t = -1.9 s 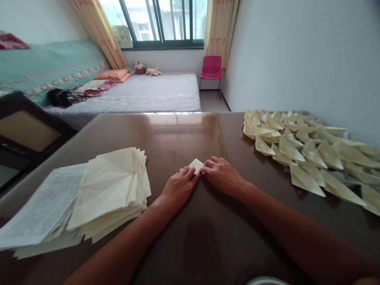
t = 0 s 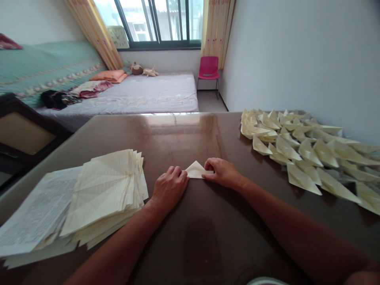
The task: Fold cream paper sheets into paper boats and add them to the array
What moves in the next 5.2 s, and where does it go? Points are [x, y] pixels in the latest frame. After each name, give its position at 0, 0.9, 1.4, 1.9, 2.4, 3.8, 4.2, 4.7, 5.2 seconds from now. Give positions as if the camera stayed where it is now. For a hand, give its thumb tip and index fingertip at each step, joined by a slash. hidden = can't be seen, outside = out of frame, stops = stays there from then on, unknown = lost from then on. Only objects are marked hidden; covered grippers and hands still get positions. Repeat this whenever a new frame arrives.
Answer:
folded cream paper: [196, 170] [186, 172] [186, 174] [189, 175] [195, 162] [193, 163] stops
left hand: [187, 177]/[184, 179] [188, 175]/[184, 180] [191, 176]/[187, 182] [191, 178]/[190, 179] [182, 165]/[184, 167] [184, 167]/[185, 168] [186, 167]/[182, 176] [185, 167]/[178, 180] [183, 167]/[181, 183]
right hand: [204, 175]/[207, 171] [202, 166]/[202, 166] [198, 173]/[196, 173] [199, 174]/[202, 178] [206, 162]/[208, 168] [205, 162]/[208, 168] [204, 163]/[210, 169] [203, 163]/[210, 170] [202, 165]/[211, 173]

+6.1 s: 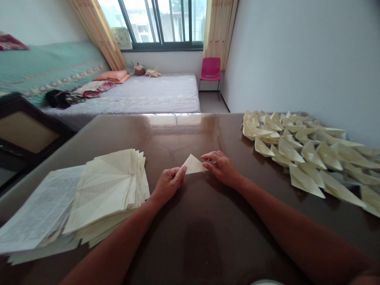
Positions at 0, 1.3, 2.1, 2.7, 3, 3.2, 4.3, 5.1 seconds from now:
folded cream paper: [193, 165] [197, 179] [197, 181] [198, 182] [198, 181] [200, 183] [197, 184] [199, 180]
left hand: [187, 168]/[182, 184] [192, 185]/[189, 190] [187, 183]/[190, 179] [189, 187]/[190, 187] [195, 186]/[191, 186] [196, 186]/[200, 177] [193, 184]/[191, 181] [200, 194]/[197, 189]
right hand: [205, 164]/[202, 161] [200, 181]/[194, 168] [207, 177]/[201, 174] [211, 180]/[202, 181] [204, 181]/[203, 181] [204, 180]/[203, 180] [199, 183]/[192, 180] [203, 176]/[197, 171]

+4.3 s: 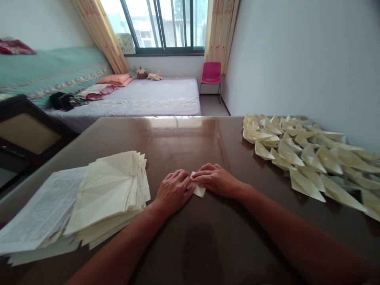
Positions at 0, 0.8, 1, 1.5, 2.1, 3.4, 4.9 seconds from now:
left hand: [194, 187]/[192, 183] [201, 197]/[197, 192] [201, 197]/[200, 191] [200, 196]/[200, 192] [195, 191]/[195, 192] [192, 183]/[192, 185] [196, 187]/[197, 185]
right hand: [200, 185]/[192, 182] [203, 178]/[198, 173] [203, 178]/[198, 172] [204, 182]/[199, 184] [208, 188]/[202, 186] [204, 177]/[205, 180] [204, 178]/[198, 179]

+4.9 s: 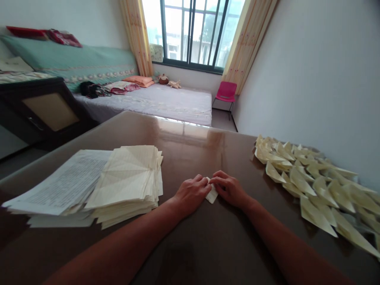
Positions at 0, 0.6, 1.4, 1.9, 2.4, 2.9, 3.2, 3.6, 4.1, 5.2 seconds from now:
folded cream paper: [211, 192] [212, 194] [211, 188] [208, 187] [210, 190] [216, 180] [214, 189] [216, 192] [215, 188] [215, 189]
left hand: [207, 192]/[208, 191] [207, 191]/[207, 191] [203, 188]/[201, 192] [208, 185]/[207, 176] [216, 189]/[208, 178] [218, 192]/[213, 180] [207, 192]/[210, 190] [213, 198]/[213, 198] [211, 186]/[212, 180] [210, 196]/[217, 192]
right hand: [215, 185]/[209, 185] [214, 184]/[210, 183] [219, 184]/[219, 184] [220, 185]/[219, 184] [219, 185]/[219, 184] [216, 189]/[218, 185] [221, 193]/[219, 192] [222, 201]/[221, 198] [221, 191]/[221, 184] [217, 194]/[214, 184]

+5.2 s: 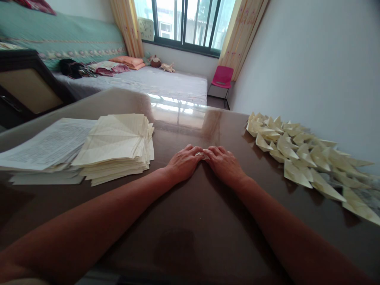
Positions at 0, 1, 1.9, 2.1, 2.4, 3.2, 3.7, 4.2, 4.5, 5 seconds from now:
folded cream paper: [205, 155] [204, 153] [204, 159] [205, 157] [203, 161] [205, 165] [205, 163] stops
left hand: [200, 161]/[207, 159] [200, 149]/[203, 148] [202, 160]/[211, 144] [201, 158]/[207, 142] [200, 159]/[202, 155] [202, 165]/[201, 169] [201, 162]/[204, 162] [201, 164]/[206, 164] stops
right hand: [207, 159]/[205, 152] [206, 159]/[204, 151] [206, 158]/[204, 154] [208, 155]/[205, 154] [206, 159]/[205, 154] [210, 166]/[205, 163] [210, 162]/[206, 159] [210, 165]/[205, 161] [212, 165]/[206, 162] [214, 166]/[208, 162]

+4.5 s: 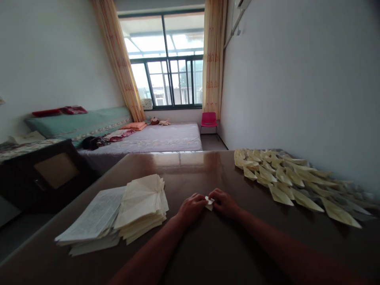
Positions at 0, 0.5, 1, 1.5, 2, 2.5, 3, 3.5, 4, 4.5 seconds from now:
folded cream paper: [209, 203] [210, 202] [210, 202] [209, 200] [209, 200] [208, 199] [210, 202] [210, 200] [210, 199] [210, 188]
left hand: [206, 205]/[209, 205] [206, 205]/[211, 206] [208, 207]/[210, 207] [208, 211]/[212, 205] [212, 213]/[213, 207] [213, 215]/[214, 208] [212, 210]/[212, 214] [207, 202]/[209, 200] [204, 196]/[206, 197] [199, 189]/[199, 191]
right hand: [215, 204]/[210, 202] [217, 204]/[211, 202] [213, 202]/[213, 204] [217, 201]/[210, 202] [214, 204]/[208, 198] [214, 206]/[207, 198] [211, 204]/[209, 196] [211, 200]/[211, 201] [213, 194]/[214, 197] [220, 184]/[221, 186]

